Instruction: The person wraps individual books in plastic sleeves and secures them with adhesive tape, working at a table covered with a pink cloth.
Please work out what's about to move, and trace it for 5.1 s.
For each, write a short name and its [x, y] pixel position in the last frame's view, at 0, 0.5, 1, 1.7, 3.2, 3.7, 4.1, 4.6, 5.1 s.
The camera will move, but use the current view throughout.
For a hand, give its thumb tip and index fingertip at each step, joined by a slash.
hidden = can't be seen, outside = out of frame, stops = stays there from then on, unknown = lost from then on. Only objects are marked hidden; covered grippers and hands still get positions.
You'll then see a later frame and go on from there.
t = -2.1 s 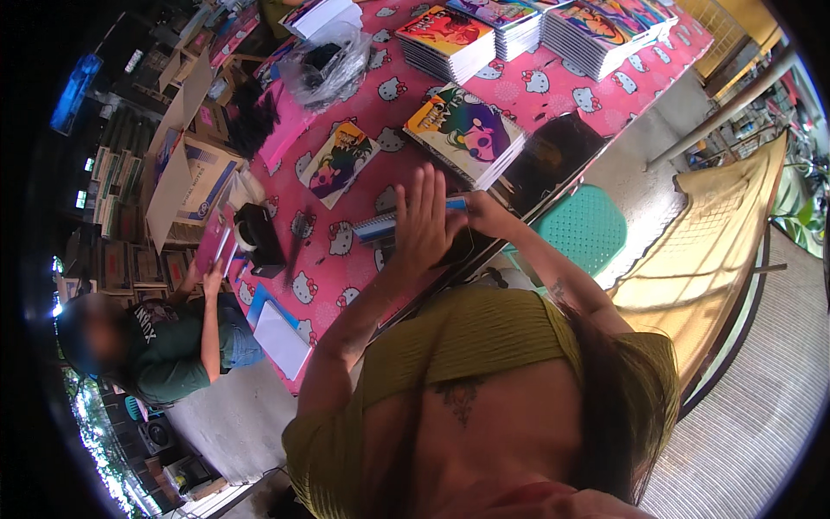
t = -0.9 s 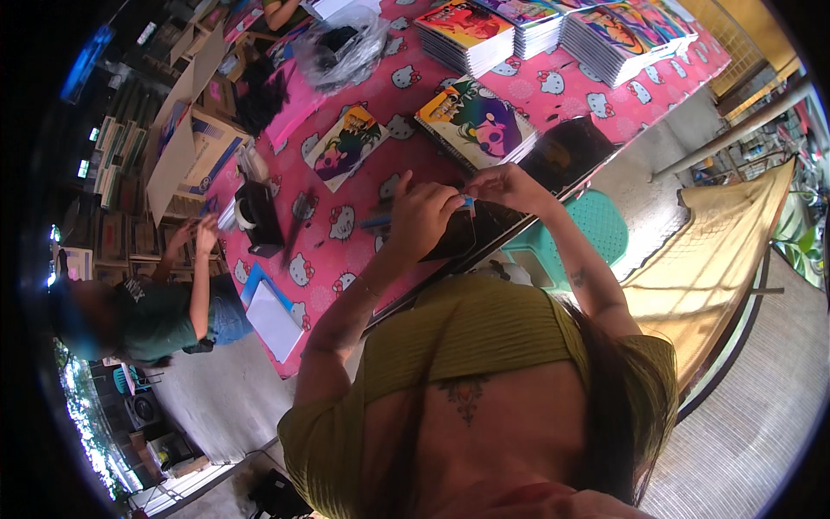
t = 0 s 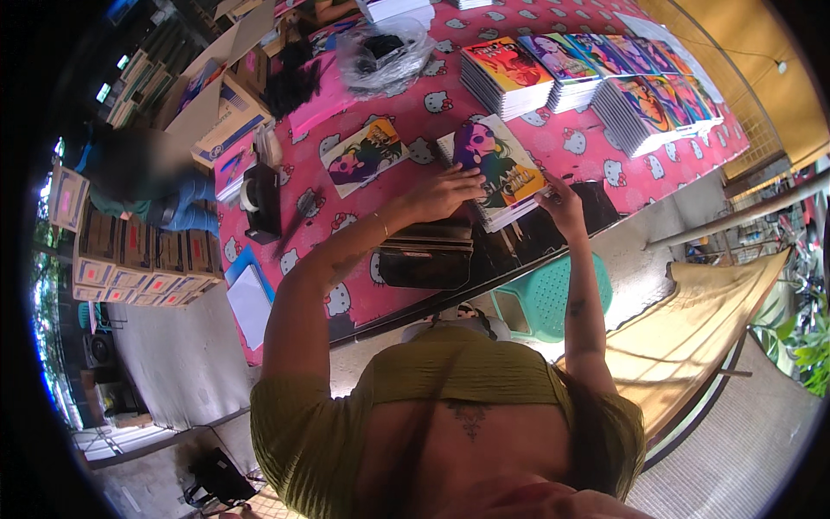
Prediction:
spiral notebook with purple-haired woman cover and blue back: [364, 156] [360, 154] [389, 205] [378, 234] [366, 225] [373, 223] [373, 220] stops
left hand: [466, 195]/[484, 193] [358, 178]/[360, 166] [386, 200]/[388, 181] [398, 230]/[393, 207] [342, 227]/[338, 219] [347, 226]/[343, 218] [354, 224]/[350, 214] [357, 221]/[353, 208] [383, 223]/[343, 193]
right hand: [535, 199]/[545, 174] [428, 250]/[418, 230] [450, 213]/[452, 202] [442, 223]/[446, 192] [363, 218]/[363, 210] [365, 220]/[366, 215] [363, 221]/[362, 214] [375, 215]/[376, 209] [379, 214]/[379, 208]

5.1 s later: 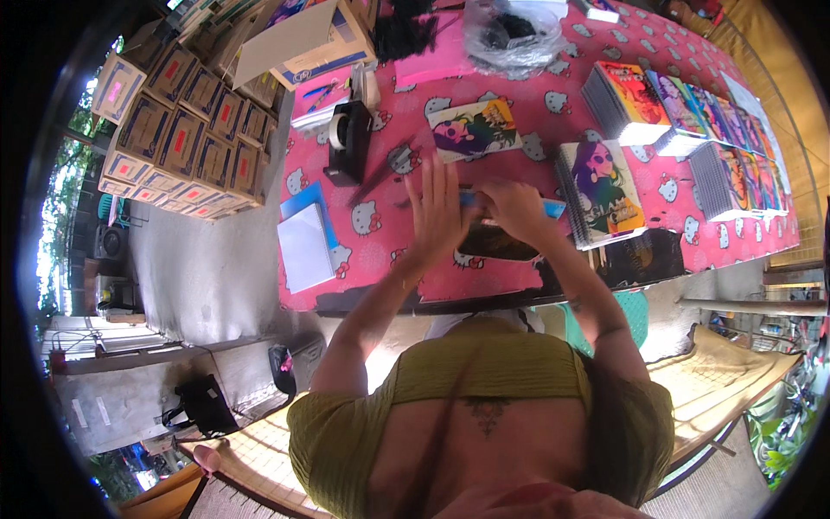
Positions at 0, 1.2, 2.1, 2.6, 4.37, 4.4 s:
thin black spiral coil: [447, 197] [438, 187] [467, 192] [473, 187] [469, 198] [469, 197]
left hand: [480, 206]/[448, 163] [495, 193]/[483, 150] [505, 251]/[492, 205] [522, 223]/[504, 178] [526, 207]/[524, 197] [525, 207]/[523, 197]
right hand: [483, 197]/[483, 190] [509, 211]/[502, 195] [514, 207]/[518, 197] [522, 209]/[517, 201] [543, 207]/[545, 201] [542, 207]/[546, 202]

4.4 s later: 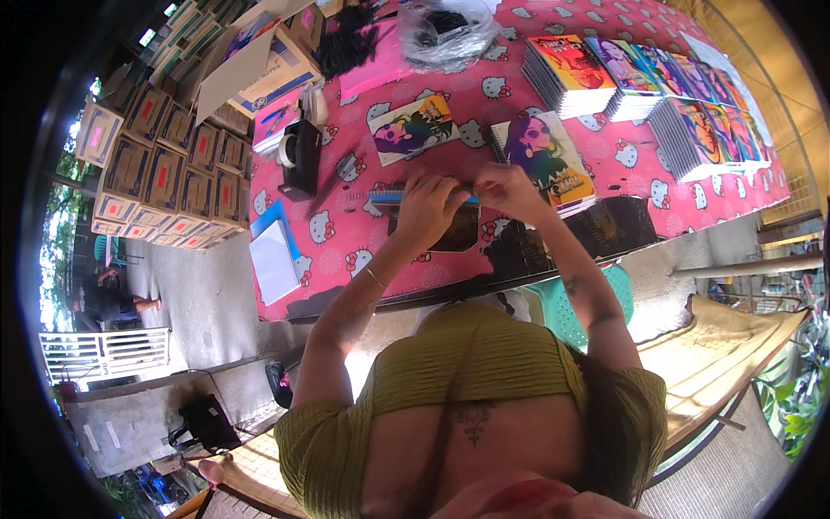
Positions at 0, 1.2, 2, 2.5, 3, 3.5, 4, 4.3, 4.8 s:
spiral notebook with purple-haired woman cover and blue back: [423, 199] [542, 167] stops
spiral notebook with purple-haired woman cover and blue back: [412, 128] [412, 128] [418, 123] [427, 155] [421, 195] [410, 193] [422, 196] stops
left hand: [461, 195]/[457, 186] [547, 116]/[529, 133] [427, 147]/[427, 136] [440, 140]/[452, 124] [438, 206]/[440, 180] [353, 172]/[349, 164] [371, 201]/[372, 183] [371, 206]/[369, 195] [375, 207]/[374, 193]
right hand: [478, 193]/[481, 187] [577, 192]/[558, 193] [534, 240]/[545, 228] [482, 185]/[488, 168] [462, 208]/[472, 177] [462, 193]/[481, 158] [397, 196]/[396, 189] [394, 198]/[392, 191] [391, 202]/[392, 197]

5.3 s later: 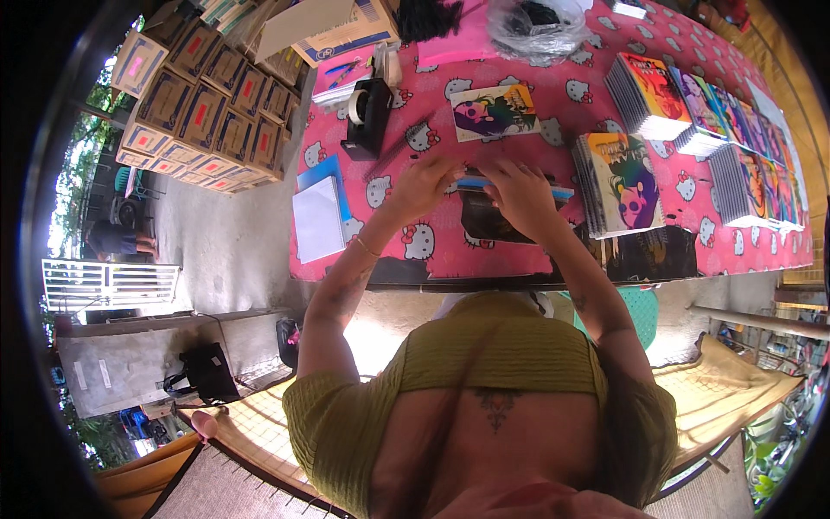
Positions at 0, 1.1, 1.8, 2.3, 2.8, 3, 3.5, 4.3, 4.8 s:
spiral notebook with purple-haired woman cover and blue back: [514, 188] [512, 188] [505, 182] [504, 187] [491, 189] [492, 188] [489, 189] [495, 193] [640, 132]
thin black spiral coil: hidden [448, 174] [470, 170] [479, 178] [476, 176] [475, 178] [485, 182] [479, 186] hidden
left hand: [460, 178]/[460, 164] [505, 192]/[482, 146] [517, 218]/[503, 169] [529, 242]/[520, 199] [525, 188]/[503, 142] [530, 212]/[514, 167] [547, 244]/[540, 198] [528, 201]/[525, 191] [622, 194]/[645, 196]
right hand: [488, 180]/[486, 173] [518, 184]/[509, 169] [528, 188]/[521, 158] [531, 192]/[539, 177] [522, 200]/[517, 189] [525, 198]/[520, 187] [526, 203]/[523, 188] [543, 196]/[551, 191] [732, 215]/[725, 186]

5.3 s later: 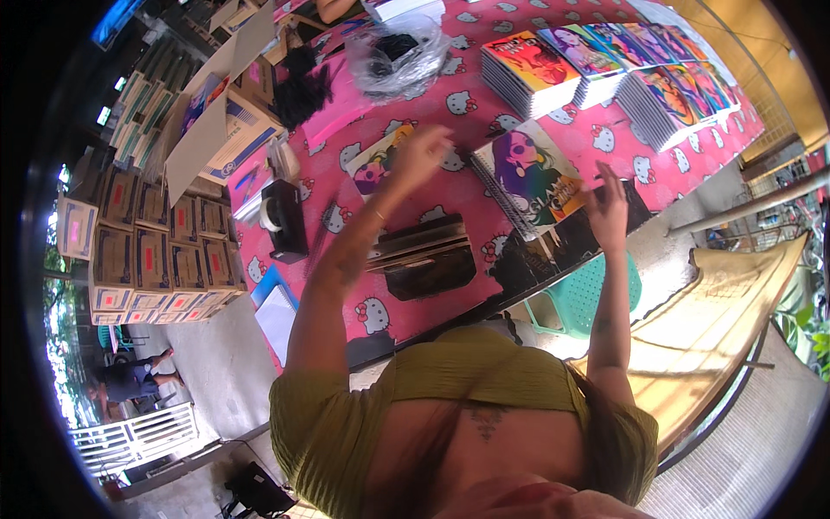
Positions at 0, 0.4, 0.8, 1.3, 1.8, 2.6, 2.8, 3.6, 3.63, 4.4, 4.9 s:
spiral notebook with purple-haired woman cover and blue back: [380, 161] [398, 177] [398, 160] [421, 210] [441, 216] [422, 244] [406, 257] [417, 243] stops
left hand: [448, 145]/[448, 134] [392, 181]/[369, 162] [397, 179]/[385, 159] [386, 236]/[378, 218] [396, 244]/[388, 229] [369, 268]/[362, 253] [323, 217]/[314, 214] [364, 269]/[360, 261] [364, 269]/[360, 261] [370, 258]/[362, 249] [376, 256]/[368, 248]
right hand: [586, 184]/[597, 163] [490, 232]/[486, 209] [458, 189]/[442, 187] [464, 219]/[453, 206] [477, 224]/[471, 213] [444, 252]/[450, 204] [422, 247]/[425, 202] [379, 258]/[375, 251] [380, 256]/[375, 250] [386, 254]/[381, 247] [397, 245]/[392, 240]

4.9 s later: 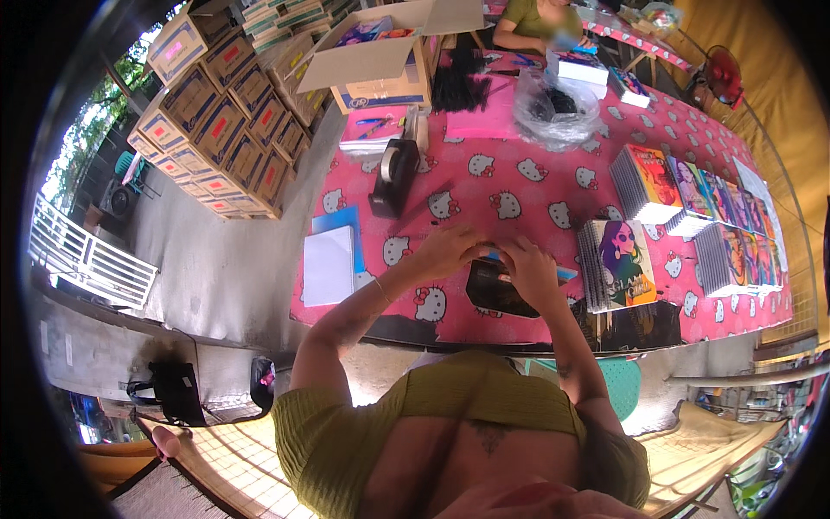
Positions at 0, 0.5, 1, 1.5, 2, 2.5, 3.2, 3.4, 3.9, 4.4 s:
thin black spiral coil: hidden [453, 232] [470, 246] [484, 250] [484, 250] [493, 250] [502, 248] stops
left hand: [484, 252]/[481, 241] [496, 259]/[490, 225] [498, 309]/[490, 267] [512, 288]/[501, 242] [528, 261]/[513, 217] [530, 297]/[526, 254] [548, 292]/[545, 246] [559, 278]/[554, 232] [559, 282]/[558, 254] [550, 275]/[549, 269]
right hand: [505, 255]/[503, 248] [503, 251]/[504, 250] [524, 262]/[521, 254] [532, 260]/[529, 250] [535, 267]/[533, 256] [556, 279]/[563, 257] [545, 282]/[541, 274] [545, 281]/[543, 271] [552, 281]/[551, 267] [565, 277]/[567, 272]

